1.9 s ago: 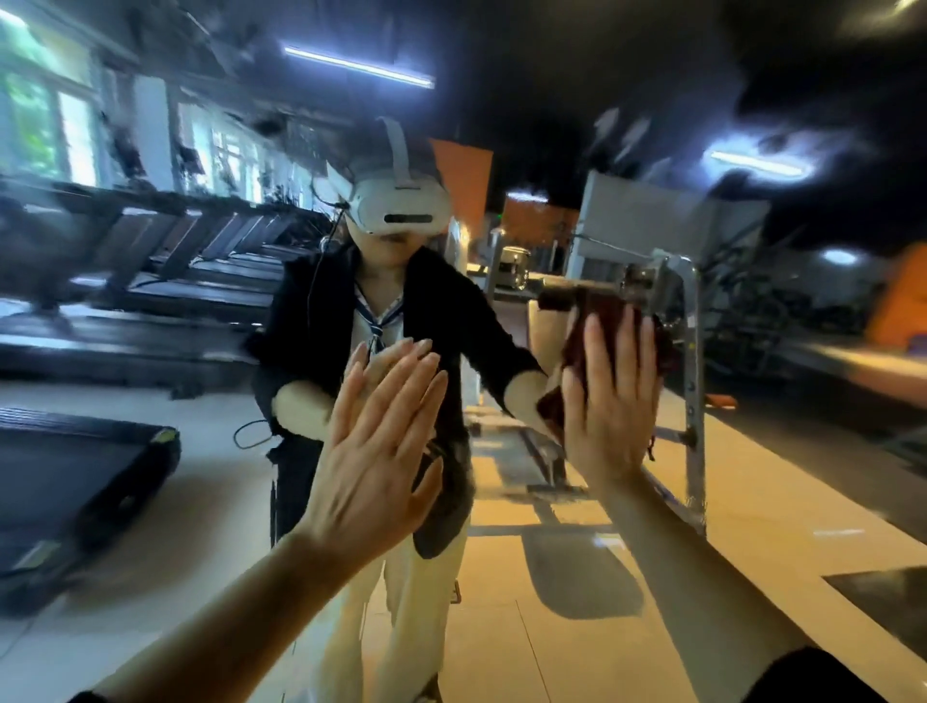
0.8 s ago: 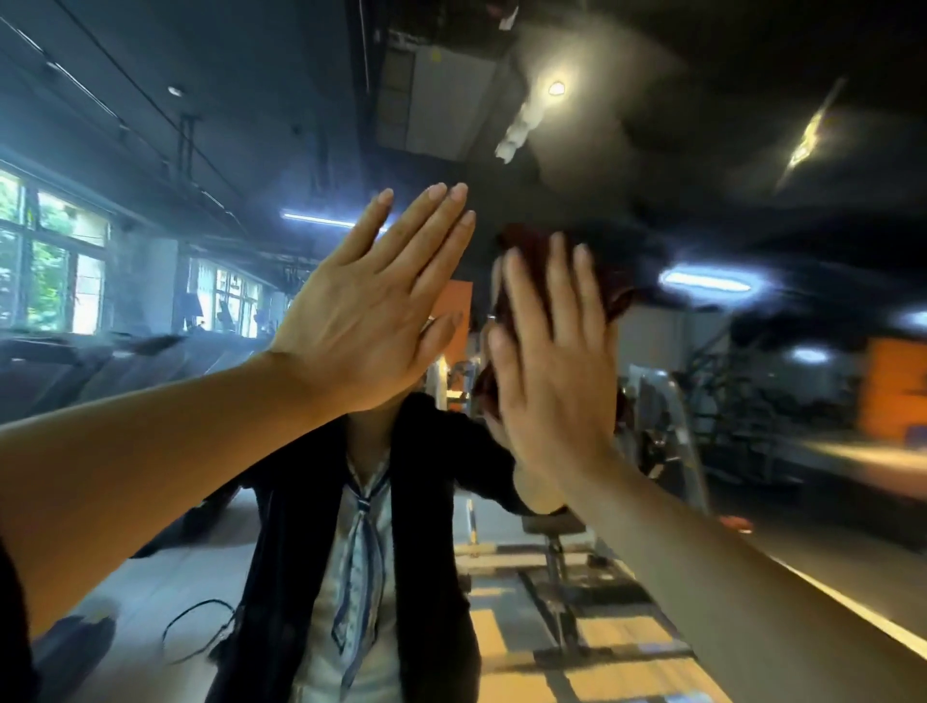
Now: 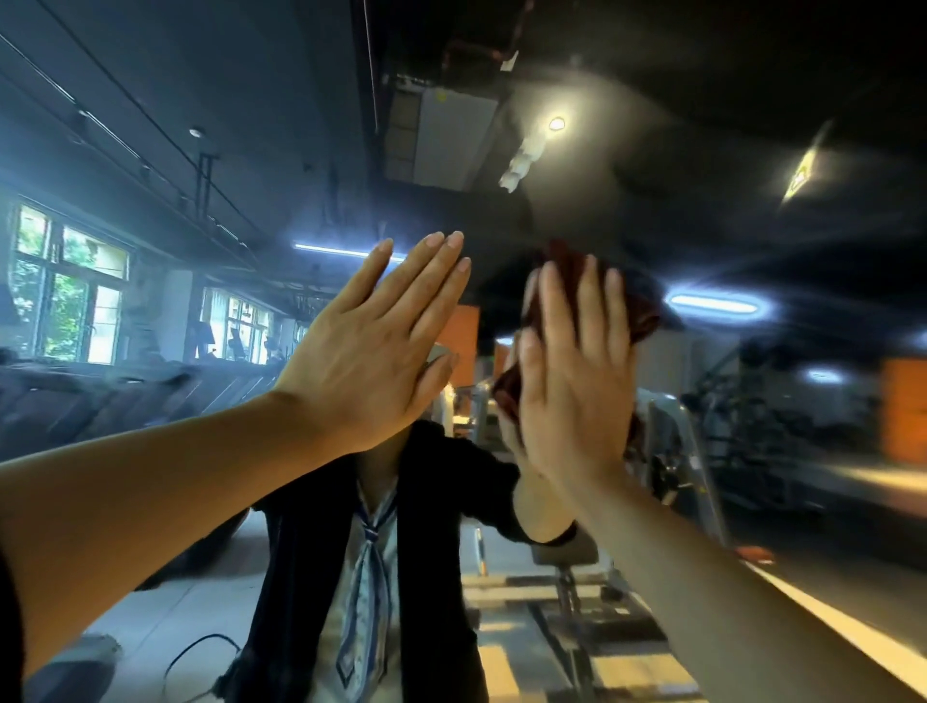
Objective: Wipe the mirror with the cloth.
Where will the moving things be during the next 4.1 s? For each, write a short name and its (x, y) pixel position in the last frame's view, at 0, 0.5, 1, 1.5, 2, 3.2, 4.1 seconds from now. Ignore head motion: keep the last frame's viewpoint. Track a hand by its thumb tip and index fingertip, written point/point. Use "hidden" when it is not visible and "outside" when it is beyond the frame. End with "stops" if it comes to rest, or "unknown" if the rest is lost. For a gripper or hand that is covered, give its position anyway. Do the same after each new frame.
dark red cloth: (577, 336) (607, 262) (524, 237) (555, 242) (594, 116) (499, 249) (342, 337)
left hand: (453, 338)/(456, 250) (467, 257)/(458, 176) (446, 212)/(441, 155) (452, 176)/(447, 119) (391, 147)/(382, 85) (195, 306)/(175, 197) (145, 498)/(58, 331)
right hand: (542, 323)/(560, 266) (577, 242)/(595, 195) (479, 245)/(478, 184) (520, 250)/(508, 188) (559, 80)/(572, 33) (451, 217)/(496, 178) (277, 356)/(278, 283)

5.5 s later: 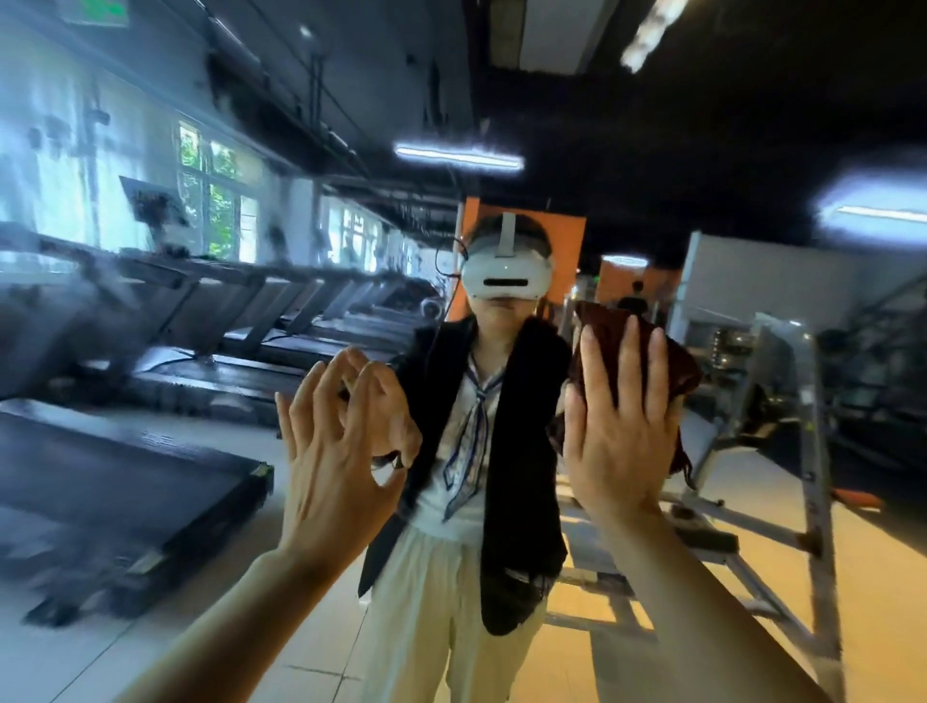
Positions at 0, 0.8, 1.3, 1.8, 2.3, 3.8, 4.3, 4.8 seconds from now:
dark red cloth: (627, 377) (402, 471) (348, 365) (284, 273) (233, 258) (398, 466) (551, 529) (623, 552)
left hand: (405, 470)/(374, 369) (311, 513)/(283, 405) (243, 422)/(223, 332) (180, 386)/(148, 299) (105, 417)/(86, 331) (276, 542)/(272, 438) (396, 591)/(405, 471) (450, 598)/(465, 486)
right hand: (578, 381)/(599, 325) (389, 498)/(346, 452) (317, 383)/(308, 330) (254, 285)/(251, 226) (206, 270)/(198, 213) (370, 463)/(397, 422) (524, 517)/(560, 485) (602, 538)/(639, 510)

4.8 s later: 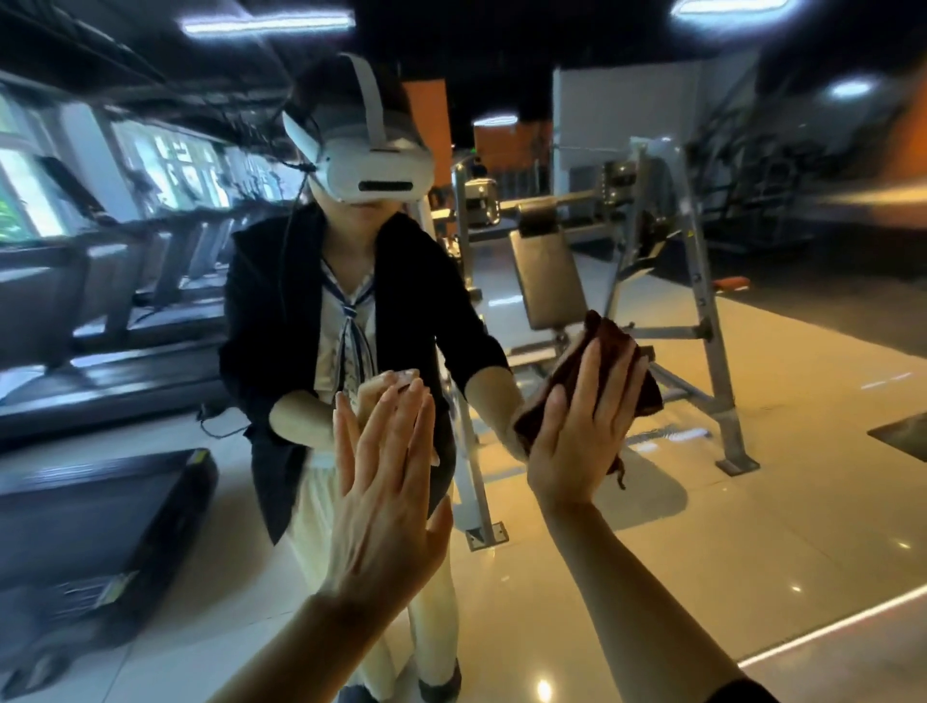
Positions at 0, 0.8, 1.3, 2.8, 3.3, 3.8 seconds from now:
dark red cloth: (594, 388) (665, 341) (515, 305) outside outside outside
left hand: (444, 496)/(422, 385) (496, 456)/(503, 366) (330, 447)/(325, 352) outside outside outside
right hand: (572, 383)/(598, 344) (656, 337)/(686, 302) (492, 284)/(537, 241) outside unknown

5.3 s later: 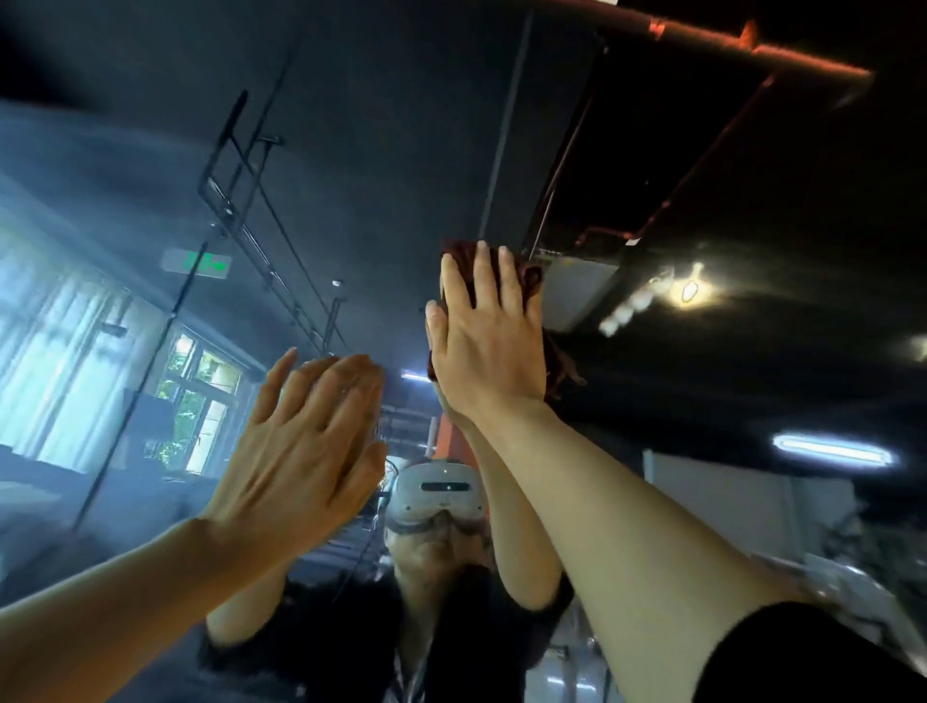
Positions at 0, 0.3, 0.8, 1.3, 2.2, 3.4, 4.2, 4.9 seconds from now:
dark red cloth: (490, 312) (407, 332) (508, 430) (599, 452) (693, 476) (788, 661) outside outside
left hand: (372, 432)/(364, 381) (367, 482)/(353, 399) (394, 521)/(381, 427) (400, 523)/(379, 428) (540, 634)/(541, 526) (530, 674)/(517, 560) outside/(585, 628) outside
right hand: (440, 296)/(455, 254) (362, 335)/(372, 284) (474, 413)/(502, 365) (574, 418)/(607, 379) (650, 477)/(640, 418) (746, 640)/(761, 573) outside/(587, 667) outside/(800, 642)

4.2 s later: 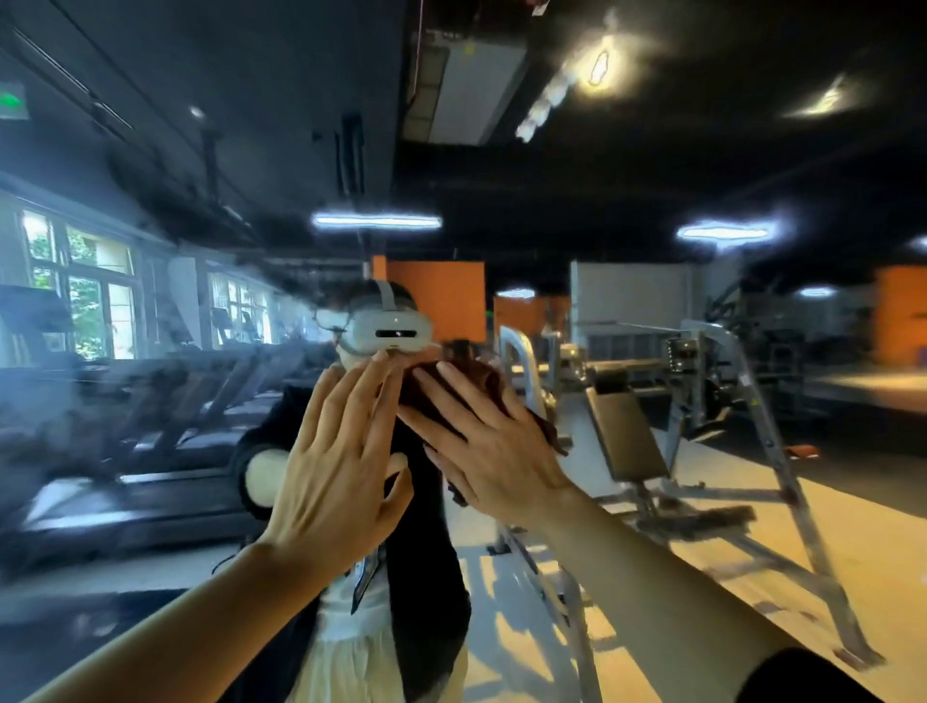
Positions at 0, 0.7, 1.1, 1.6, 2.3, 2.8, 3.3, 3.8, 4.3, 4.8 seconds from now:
dark red cloth: (478, 413) (602, 405) (535, 596) (606, 544) (426, 571) (377, 634) (376, 576) (294, 602) (288, 571) (354, 444)
left hand: (402, 451)/(388, 361) (455, 546)/(442, 427) (411, 642)/(399, 522) outside/(369, 559) (291, 693)/(233, 559) (277, 686)/(233, 563) (251, 683)/(195, 566) (236, 666)/(146, 512) (219, 666)/(145, 513) (276, 507)/(200, 361)
right hand: (429, 439)/(403, 390) (556, 396)/(559, 344) (500, 624)/(490, 569) (578, 540)/(600, 497) (389, 604)/(385, 539) (374, 663)/(326, 623) (360, 610)/(324, 566) (288, 631)/(240, 595) (278, 605)/(233, 566) (317, 461)/(310, 401)

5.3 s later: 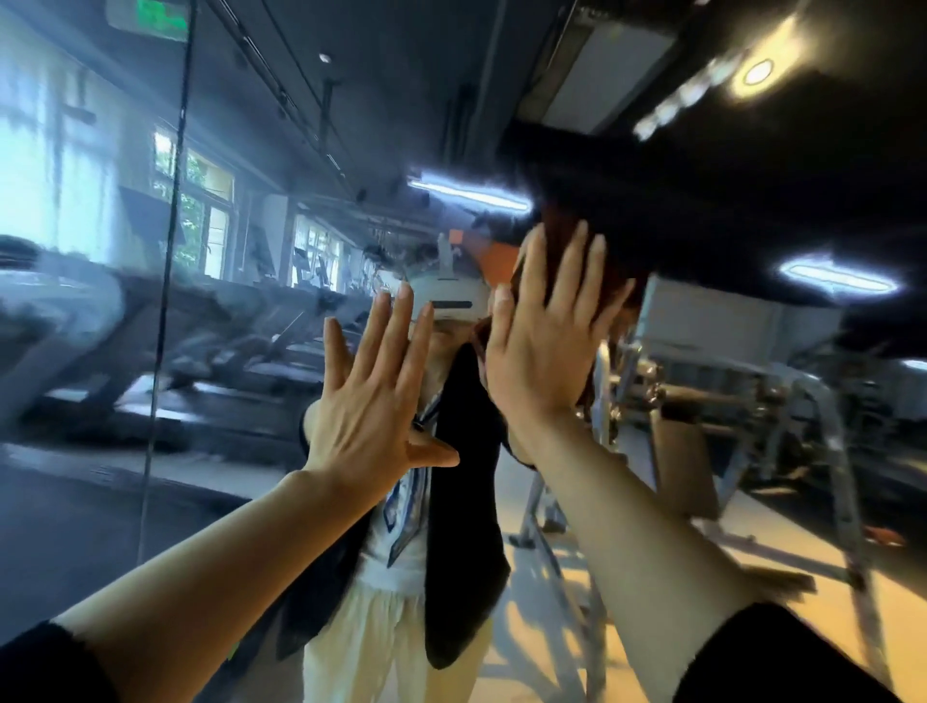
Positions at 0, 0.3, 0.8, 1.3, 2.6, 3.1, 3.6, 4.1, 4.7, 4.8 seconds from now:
dark red cloth: (558, 312) (564, 298) (409, 304) (410, 298) (651, 192) (457, 69) (148, 37) (201, 141) (192, 214) (281, 222)
left hand: (463, 459)/(421, 305) (373, 338)/(329, 239) (319, 227)/(295, 148) (318, 232)/(295, 150) (336, 148)/(324, 68) (236, 106)/(217, 24) (61, 134)/(27, 41) (71, 147)/(17, 40) (68, 146)/(44, 54) (63, 150)/(26, 49)
right hand: (514, 286)/(552, 233) (524, 277)/(544, 214) (374, 320)/(367, 248) (379, 293)/(359, 224) (632, 161)/(673, 114) (414, 23)/outside outside (154, 107)/(210, 51) (152, 214)/(158, 141) (245, 212)/(262, 143)

